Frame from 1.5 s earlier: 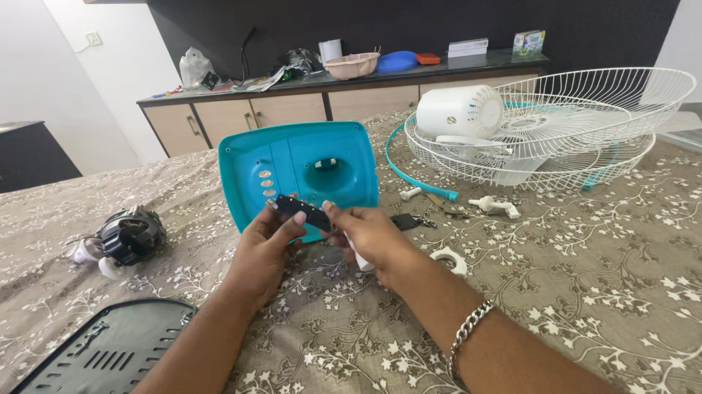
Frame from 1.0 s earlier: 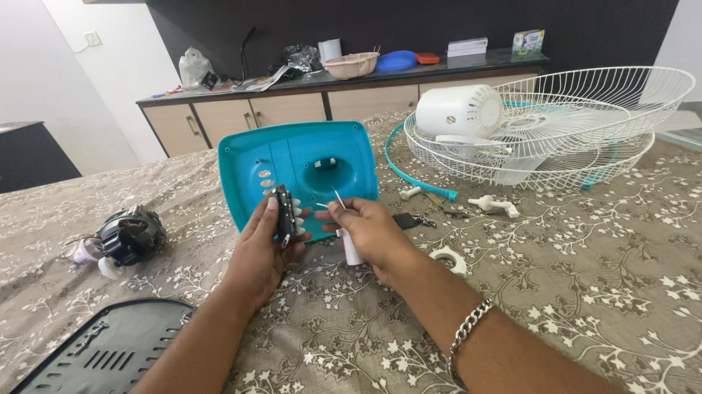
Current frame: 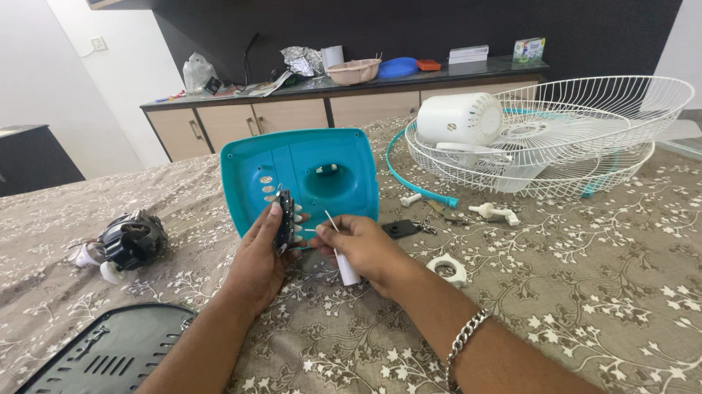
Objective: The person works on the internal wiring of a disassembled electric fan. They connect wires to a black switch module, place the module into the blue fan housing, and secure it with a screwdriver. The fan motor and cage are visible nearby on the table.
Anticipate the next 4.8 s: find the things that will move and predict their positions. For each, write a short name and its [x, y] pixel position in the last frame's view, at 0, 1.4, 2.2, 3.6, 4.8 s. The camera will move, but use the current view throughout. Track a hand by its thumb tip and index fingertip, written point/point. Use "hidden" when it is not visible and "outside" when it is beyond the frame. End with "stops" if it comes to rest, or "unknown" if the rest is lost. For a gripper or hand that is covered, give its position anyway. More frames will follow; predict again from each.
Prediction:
black switch module: [285, 221] [290, 223] [289, 225] [305, 231] [301, 229]
left hand: [273, 209]/[292, 203] [276, 209]/[301, 212] [277, 212]/[300, 214] [293, 229]/[307, 207] [294, 224]/[297, 205]
right hand: [321, 228]/[315, 234] [316, 216]/[306, 221] [314, 222]/[306, 224] [309, 226]/[317, 248] [313, 222]/[315, 241]

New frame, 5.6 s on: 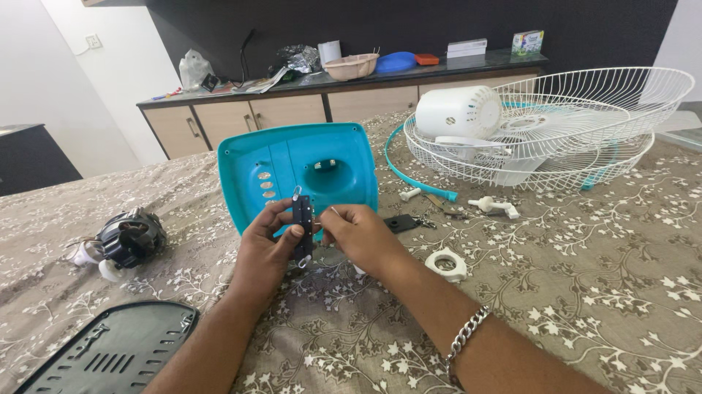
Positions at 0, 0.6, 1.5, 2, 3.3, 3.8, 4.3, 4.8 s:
left hand: [302, 226]/[296, 204] [304, 228]/[298, 203] [306, 218]/[309, 211] [306, 219]/[306, 210] [296, 213]/[303, 209] [290, 212]/[305, 211] stops
right hand: [323, 214]/[317, 234] [323, 218]/[321, 237] [319, 229]/[326, 238] [318, 233]/[325, 231] [327, 214]/[323, 219] [318, 217]/[314, 224] [314, 224]/[307, 224] [312, 223]/[305, 224]

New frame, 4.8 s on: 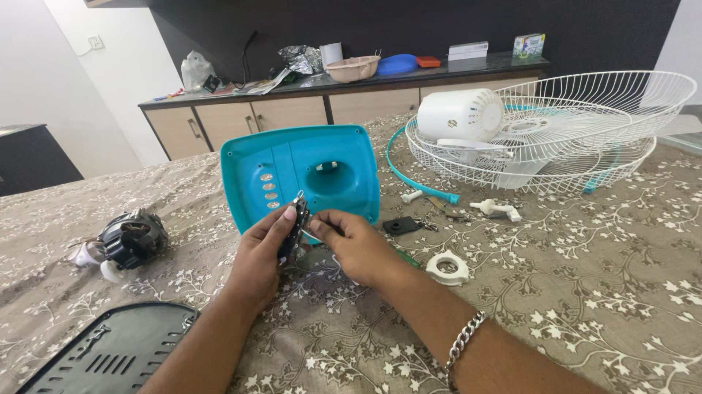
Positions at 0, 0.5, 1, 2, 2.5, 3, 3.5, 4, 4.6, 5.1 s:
black switch module: [294, 230] [295, 229] [294, 230] [293, 230] [303, 231] [318, 248] [317, 247] [312, 237] [296, 229] [296, 230]
left hand: [288, 214]/[304, 209] [292, 214]/[308, 208] [290, 215]/[306, 209] [290, 215]/[303, 207] [306, 224]/[300, 218] [315, 229]/[314, 209] [297, 220]/[297, 218] [318, 241]/[314, 220] [284, 217]/[296, 204] [285, 220]/[300, 210]
right hand: [312, 224]/[305, 225] [315, 225]/[307, 227] [314, 228]/[309, 232] [314, 224]/[310, 226] [324, 220]/[320, 225] [324, 220]/[325, 225] [325, 221]/[328, 226] [327, 222]/[330, 228] [320, 217]/[318, 225] [315, 224]/[313, 231]

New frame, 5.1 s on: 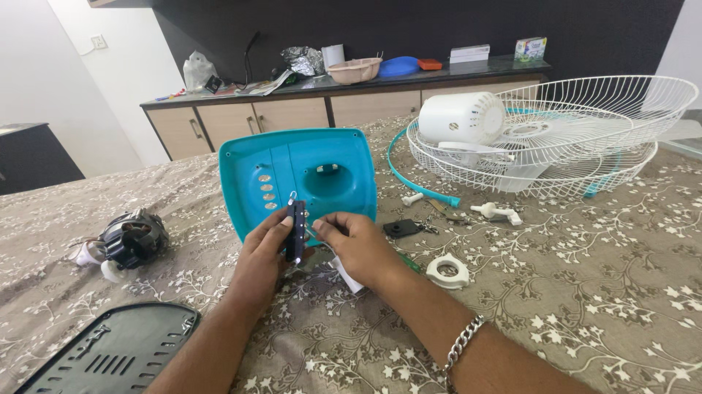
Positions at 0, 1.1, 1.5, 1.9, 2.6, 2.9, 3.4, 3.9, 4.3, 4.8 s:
left hand: [286, 221]/[300, 211] [288, 218]/[305, 209] [293, 220]/[306, 211] [300, 226]/[311, 215] [300, 226]/[311, 214] [302, 224]/[313, 214] [298, 221]/[309, 214] stops
right hand: [316, 225]/[314, 232] [314, 226]/[311, 229] [317, 225]/[313, 229] [311, 228]/[318, 242] [327, 226]/[323, 235] [329, 226]/[323, 236] [318, 235]/[324, 221] [320, 230]/[321, 232] [328, 230]/[321, 240] [321, 228]/[321, 228]

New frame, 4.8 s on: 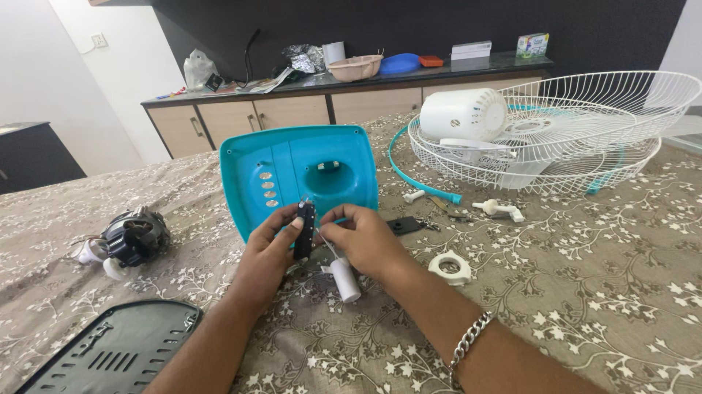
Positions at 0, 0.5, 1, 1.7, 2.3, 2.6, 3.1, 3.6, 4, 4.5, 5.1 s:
black switch module: [304, 231] [304, 229] [307, 230] [310, 229] [320, 219] [321, 217] [286, 203] stops
white capacitor with wires: [344, 280] [344, 278] [346, 279] [346, 278] [355, 269] [353, 267] [328, 249] [325, 247] [319, 247] [309, 250] [311, 251]
teal fan base housing: [299, 183] [299, 183] [299, 183] [299, 183] [299, 183] [302, 185] [309, 196] [314, 196] stops
left hand: [297, 223]/[307, 211] [296, 220]/[307, 208] [300, 223]/[311, 208] [302, 223]/[311, 210] [240, 214]/[208, 208] [243, 186]/[250, 190] [233, 199]/[258, 197] [275, 207]/[270, 201] [280, 209]/[275, 198] stops
right hand: [321, 226]/[321, 226] [316, 232]/[315, 232] [317, 233]/[317, 233] [316, 232]/[326, 230] [327, 221]/[332, 210] [325, 219]/[329, 210] [295, 204]/[296, 197] [294, 202]/[297, 193] [291, 199]/[302, 189] [286, 188]/[287, 169] [272, 188]/[279, 171]

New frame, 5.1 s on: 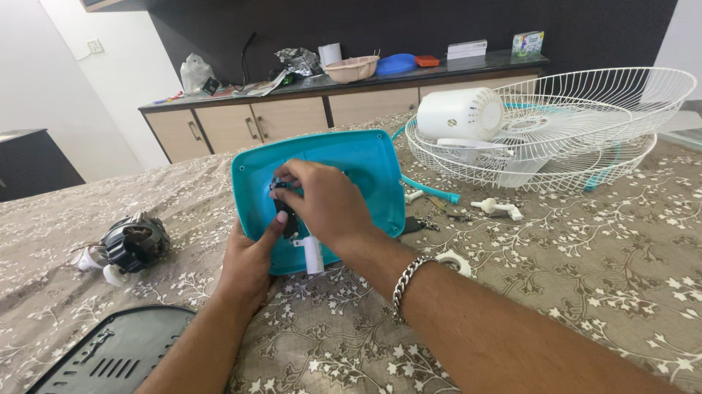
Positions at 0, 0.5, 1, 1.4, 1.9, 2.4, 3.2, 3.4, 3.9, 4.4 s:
left hand: [283, 216]/[275, 199] [282, 217]/[275, 201] [278, 215]/[270, 203] [271, 206]/[259, 200] [170, 192]/[183, 198] [182, 333]/[181, 317] [178, 322]/[180, 315] [182, 314]/[179, 314] [187, 313]/[180, 316] [194, 314]/[185, 319]
right hand: [273, 193]/[279, 176] [271, 194]/[278, 175] [315, 213]/[333, 212] [320, 239]/[328, 233] [310, 252]/[317, 248] [307, 254]/[313, 247] [316, 254]/[322, 249] [315, 258]/[321, 253] stops

